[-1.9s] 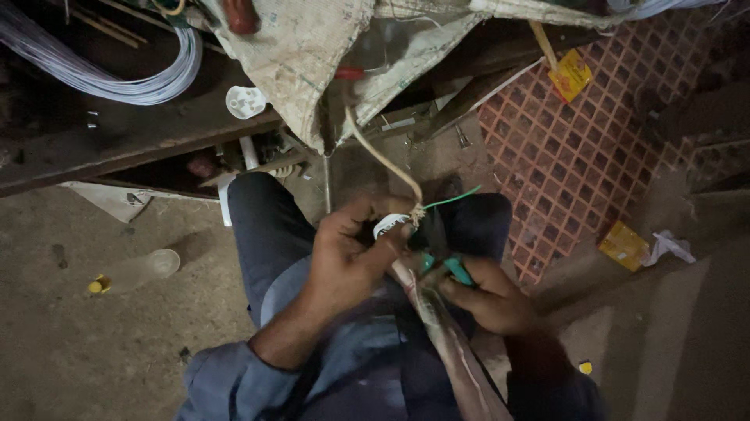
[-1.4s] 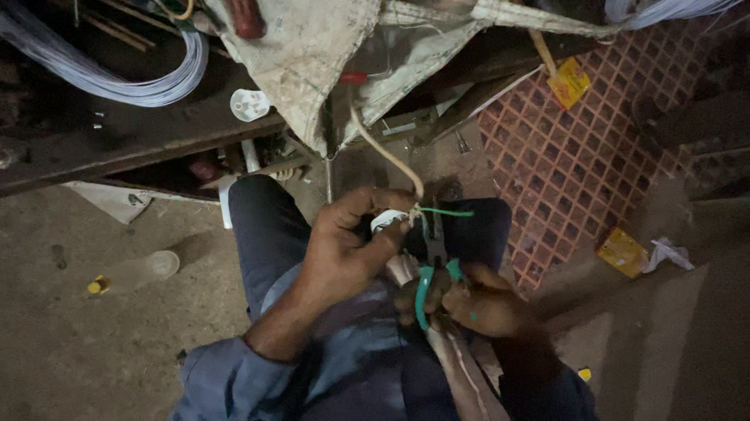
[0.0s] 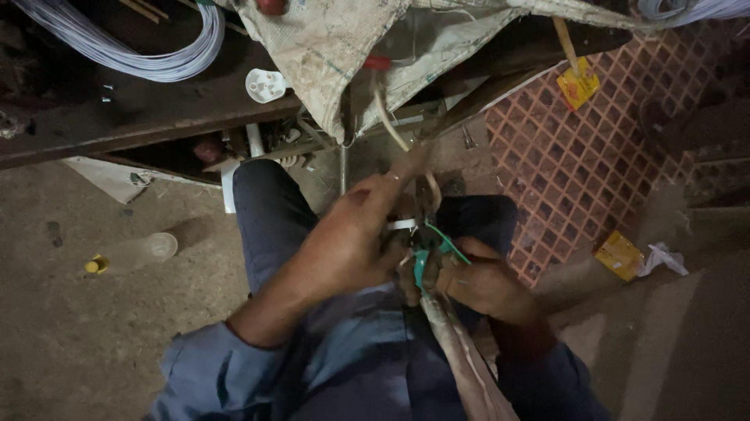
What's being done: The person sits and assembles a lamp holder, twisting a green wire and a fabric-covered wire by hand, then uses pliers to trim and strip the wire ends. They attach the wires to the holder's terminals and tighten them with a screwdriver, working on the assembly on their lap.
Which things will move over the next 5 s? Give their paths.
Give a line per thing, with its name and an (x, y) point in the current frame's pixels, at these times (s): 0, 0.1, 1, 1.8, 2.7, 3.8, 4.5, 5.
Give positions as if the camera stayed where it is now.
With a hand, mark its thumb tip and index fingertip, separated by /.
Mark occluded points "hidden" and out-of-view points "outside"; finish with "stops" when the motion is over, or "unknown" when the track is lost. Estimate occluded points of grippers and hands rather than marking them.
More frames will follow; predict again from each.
green-handled pliers: (424, 251) (426, 251) (423, 262) (462, 229) (460, 241) (467, 191) (487, 128) (513, 46)
round white holder base with terminals: (401, 226) (401, 229) (400, 226) (400, 209) (403, 208) (360, 227) (333, 228) (327, 226)
beige fabric-covered cord: (397, 138) (399, 139) (401, 144) (393, 138) (396, 141) (386, 165) (362, 175) (365, 172)
left hand: (401, 243)/(420, 144) (396, 250)/(424, 150) (398, 247)/(424, 168) (413, 220)/(418, 173) (412, 221)/(423, 188) (354, 218)/(367, 187) (325, 217)/(329, 180) (326, 257)/(290, 161)
right hand: (452, 260)/(431, 271) (462, 259)/(440, 267) (425, 303)/(401, 297) (467, 246)/(482, 233) (459, 254)/(475, 251) (468, 210)/(473, 206) (489, 22)/outside (387, 205)/(393, 179)

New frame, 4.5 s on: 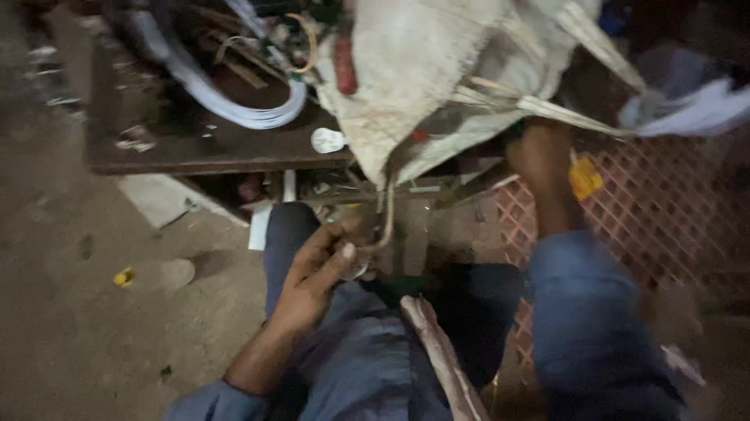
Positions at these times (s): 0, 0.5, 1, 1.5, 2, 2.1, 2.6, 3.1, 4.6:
green-handled pliers: (498, 198) (522, 136) stops
round white holder base with terminals: (355, 264) (354, 258) (353, 262) (351, 263) (349, 263) (350, 262) (354, 253) (339, 245) (320, 231)
beige fabric-covered cord: (388, 222) (394, 216) (392, 202) (394, 205) (392, 204) (388, 203) (392, 204) (372, 238) (365, 229)
left hand: (351, 253)/(358, 223) (348, 286)/(333, 199) (346, 289)/(323, 201) (343, 284)/(314, 202) (336, 286)/(314, 204) (338, 283)/(313, 204) (339, 274)/(330, 217) (336, 270)/(329, 221) (319, 252)/(312, 217)
right hand: (504, 118)/(521, 88) (408, 248)/(416, 226) (371, 278)/(366, 239) (379, 265)/(379, 248) (395, 253)/(392, 243) (397, 254)/(390, 238) (372, 269)/(370, 231) (355, 259)/(354, 227) (290, 161)/(280, 145)

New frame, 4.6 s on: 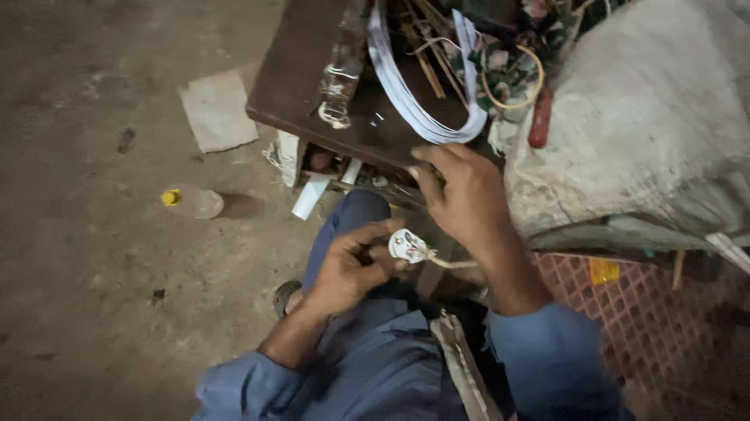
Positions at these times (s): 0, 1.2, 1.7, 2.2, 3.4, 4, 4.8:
round white holder base with terminals: (407, 246) (420, 228) hidden hidden hidden hidden (437, 232)
white plastic holder cover: (484, 179) (484, 179) (484, 179) (484, 179) (484, 179) (484, 179) (483, 210)
beige fabric-covered cord: (455, 264) (457, 261) (455, 248) (464, 246) (481, 247) (476, 248) (478, 262)
left hand: (399, 267)/(402, 227) (412, 244)/(424, 211) (464, 199)/(470, 150) (469, 186)/(469, 155) (474, 187)/(471, 150) (474, 199)/(472, 157) (445, 205)/(463, 208)
right hand: (421, 173)/(419, 153) (486, 221)/(492, 201) (479, 191)/(488, 170) (490, 187)/(499, 175) (503, 23)/(518, 10) (528, 153)/(527, 140) (494, 215)/(488, 196)

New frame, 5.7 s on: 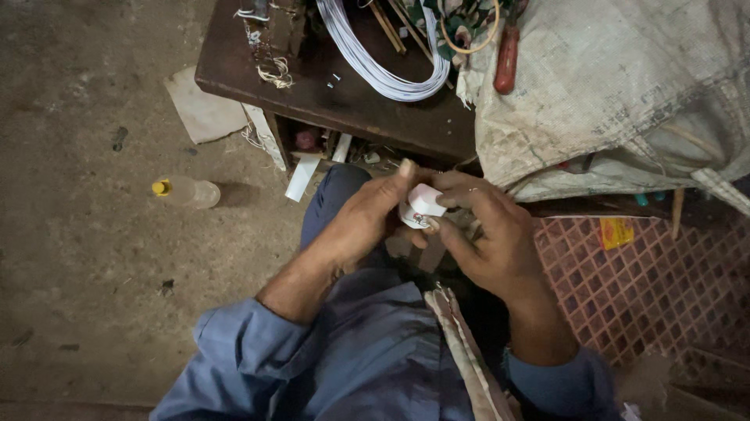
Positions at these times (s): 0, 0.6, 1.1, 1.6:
round white holder base with terminals: (415, 215) (401, 189) (400, 194) (395, 179)
white plastic holder cover: (427, 200) (433, 141) (426, 121) hidden
beige fabric-covered cord: (445, 216) (438, 212) (441, 212) (428, 199)
left hand: (404, 165)/(443, 183) (366, 146)/(417, 161) (391, 216)/(415, 164) (396, 183)/(420, 140)
right hand: (437, 220)/(447, 198) (437, 159)/(450, 150) (427, 136)/(439, 126) (424, 140)/(423, 118)

